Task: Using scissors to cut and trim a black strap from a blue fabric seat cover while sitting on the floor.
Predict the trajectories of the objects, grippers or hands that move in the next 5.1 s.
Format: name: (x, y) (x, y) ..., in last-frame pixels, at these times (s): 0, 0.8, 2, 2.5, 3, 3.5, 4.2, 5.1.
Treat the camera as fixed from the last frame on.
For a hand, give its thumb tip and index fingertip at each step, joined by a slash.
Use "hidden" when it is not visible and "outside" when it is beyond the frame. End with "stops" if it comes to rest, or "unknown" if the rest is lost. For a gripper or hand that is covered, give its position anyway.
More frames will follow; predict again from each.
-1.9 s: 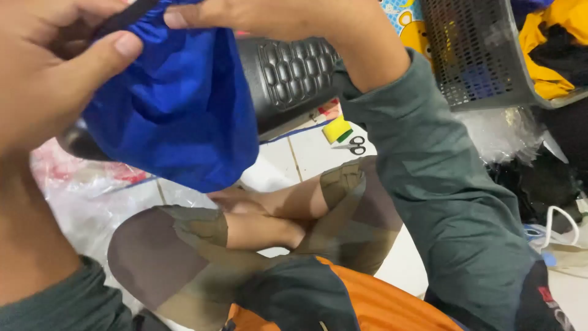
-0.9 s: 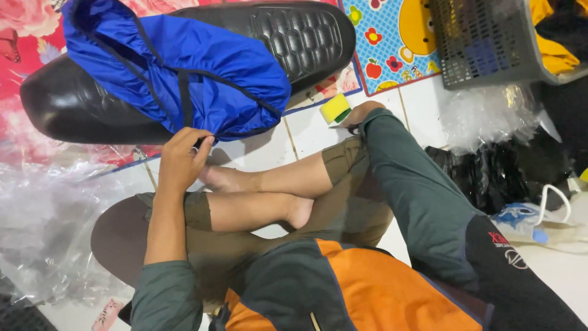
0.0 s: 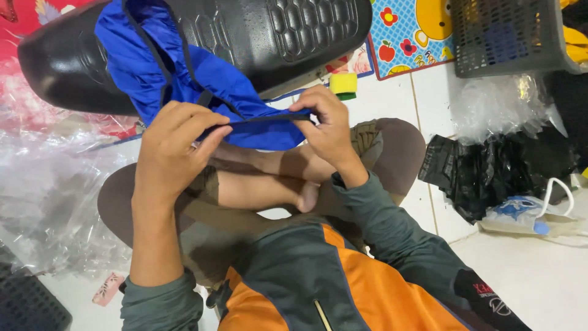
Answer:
blue fabric seat cover with black trim: (198, 87) (210, 131) (246, 136) (243, 126) (242, 130) (237, 151) (240, 153) (234, 154)
black-handled scissors: hidden hidden hidden hidden hidden hidden (319, 105) (299, 181)
left hand: (221, 119)/(224, 120) (214, 147)/(219, 167) (199, 135)/(188, 131) (202, 140)/(186, 147) (212, 146)/(212, 136) (225, 162)/(237, 166) (213, 179)/(219, 192) (241, 179)/(248, 174)
right hand: (286, 113)/(288, 109) (308, 123)/(306, 129) (340, 107)/(332, 104) (327, 129)/(328, 127) (324, 118)/(322, 116) (341, 113)/(346, 115) (323, 117)/(330, 106) (296, 211)/(312, 180)

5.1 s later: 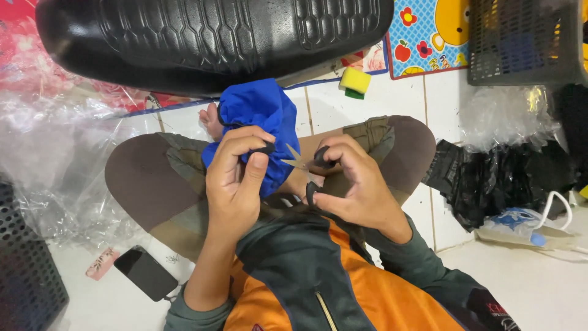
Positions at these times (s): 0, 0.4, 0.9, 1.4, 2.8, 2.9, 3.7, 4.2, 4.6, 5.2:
blue fabric seat cover with black trim: (257, 127) (261, 125) (260, 125) (262, 126) (268, 130) stops
left hand: (262, 153)/(268, 150) (270, 154)/(280, 152) (267, 155)/(277, 156) (263, 156)/(275, 157) (258, 158)/(274, 163) (260, 159)/(275, 164) (257, 162)/(273, 170) (258, 162)/(274, 165) (260, 163)/(268, 159) (261, 163)/(270, 159)
right hand: (308, 195)/(326, 166) (308, 192)/(325, 166) (306, 190)/(318, 173) (308, 183)/(323, 171) (318, 192)/(327, 175) (316, 192)/(325, 175) (309, 190)/(320, 175) (311, 183)/(323, 170) stops

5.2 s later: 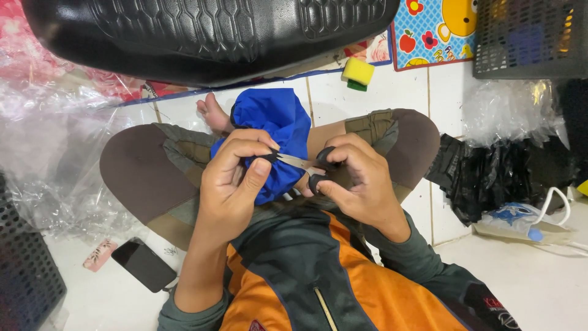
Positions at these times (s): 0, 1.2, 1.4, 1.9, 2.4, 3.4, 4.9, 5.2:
blue fabric seat cover with black trim: (272, 127) (267, 132) (266, 128) (269, 130) (260, 122) (261, 126) (253, 123) (254, 123)
black-handled scissors: (310, 167) (336, 138) (339, 139) (326, 138) (313, 160) (313, 168) (311, 165) (306, 162)
left hand: (263, 157)/(273, 153) (284, 165)/(274, 156) (286, 163)/(275, 152) (281, 162)/(279, 152) (272, 156)/(268, 150) (267, 161)/(265, 159) (274, 158)/(259, 155) (274, 156)/(260, 156)
right hand: (316, 177)/(329, 166) (304, 163)/(326, 121) (306, 155)/(334, 119) (301, 164)/(321, 121) (328, 181)/(344, 158) (323, 180)/(341, 167) (320, 184)/(337, 166) (314, 184)/(331, 168)

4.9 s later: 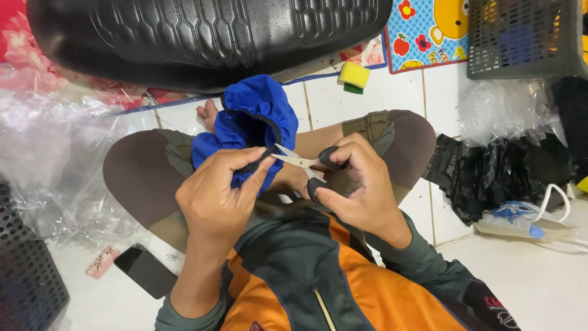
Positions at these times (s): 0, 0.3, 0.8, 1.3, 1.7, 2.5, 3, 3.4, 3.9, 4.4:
blue fabric seat cover with black trim: (250, 124) (251, 124) (251, 124) (251, 127) (251, 130) (258, 135) (238, 143) (242, 142) (260, 156) (273, 180)
black-handled scissors: (308, 165) (303, 162) (297, 165) (294, 165) (292, 164) (313, 161) (301, 149) (298, 155) (288, 154) (276, 160)
left hand: (271, 158)/(257, 155) (271, 156)/(258, 156) (267, 156)/(252, 155) (264, 159)/(251, 155) (260, 158)/(244, 157) (244, 150)/(236, 140) (247, 153)/(244, 139) (272, 162)/(271, 155) (283, 178)/(279, 162) (266, 177)/(264, 161)
right hand: (317, 183)/(333, 165) (311, 183)/(327, 167) (304, 186)/(320, 172) (302, 180)/(315, 170) (301, 176)/(316, 171) (299, 172)/(322, 156) (294, 162)/(300, 133) (288, 172)/(300, 144) (296, 169)/(290, 136) (285, 177)/(284, 150)

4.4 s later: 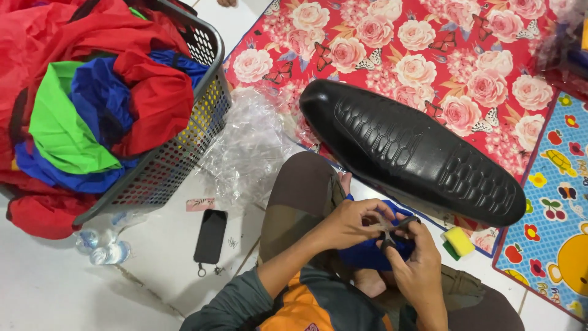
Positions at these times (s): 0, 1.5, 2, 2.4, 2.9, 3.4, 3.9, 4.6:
blue fabric seat cover with black trim: (375, 241) (379, 223) (379, 223) (379, 223) (379, 223) (388, 218) (399, 220) (392, 206)
black-handled scissors: (390, 230) (386, 236) (383, 235) (385, 233) (387, 232) (387, 221) (394, 216) (438, 220)
left hand: (388, 227)/(393, 218) (257, 168)/(251, 158) (256, 159)/(249, 150) (258, 163)/(252, 153) (273, 137)/(268, 128) (377, 222)/(392, 216) (394, 240)/(400, 234) (383, 179)/(388, 181)
right hand: (386, 246)/(401, 227) (389, 251)/(398, 228) (385, 248)/(396, 226) (388, 248)/(398, 221) (389, 245)/(400, 221) (388, 233)/(398, 214) (393, 233)/(403, 217) (419, 226)/(442, 218)

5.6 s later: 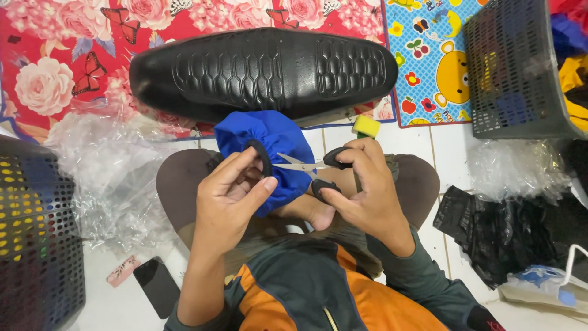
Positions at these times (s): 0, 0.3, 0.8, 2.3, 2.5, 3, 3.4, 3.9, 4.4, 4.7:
blue fabric seat cover with black trim: (268, 154) (272, 157) (270, 160) (286, 179) (283, 171) (272, 162) (287, 162) (278, 162) (269, 169) (270, 170)
black-handled scissors: (311, 168) (308, 175) (341, 166) (349, 113) (361, 101) (387, 85) (349, 97) (319, 121) (324, 97) (331, 107)
left hand: (272, 181)/(259, 147) (270, 179)/(257, 148) (284, 175)/(286, 158) (262, 170)/(267, 158) (246, 165)/(252, 156) (203, 167)/(210, 161) (256, 166)/(259, 161) (275, 131)/(278, 106) (247, 147)/(255, 112) (238, 134)/(243, 108)
right hand: (321, 180)/(337, 161) (318, 186)/(333, 166) (315, 181)/(336, 152) (343, 129)/(361, 103) (353, 117)/(375, 91) (376, 101)/(398, 84) (351, 117)/(368, 92) (302, 135)/(318, 104) (309, 130)/(334, 94) (320, 135)/(357, 107)

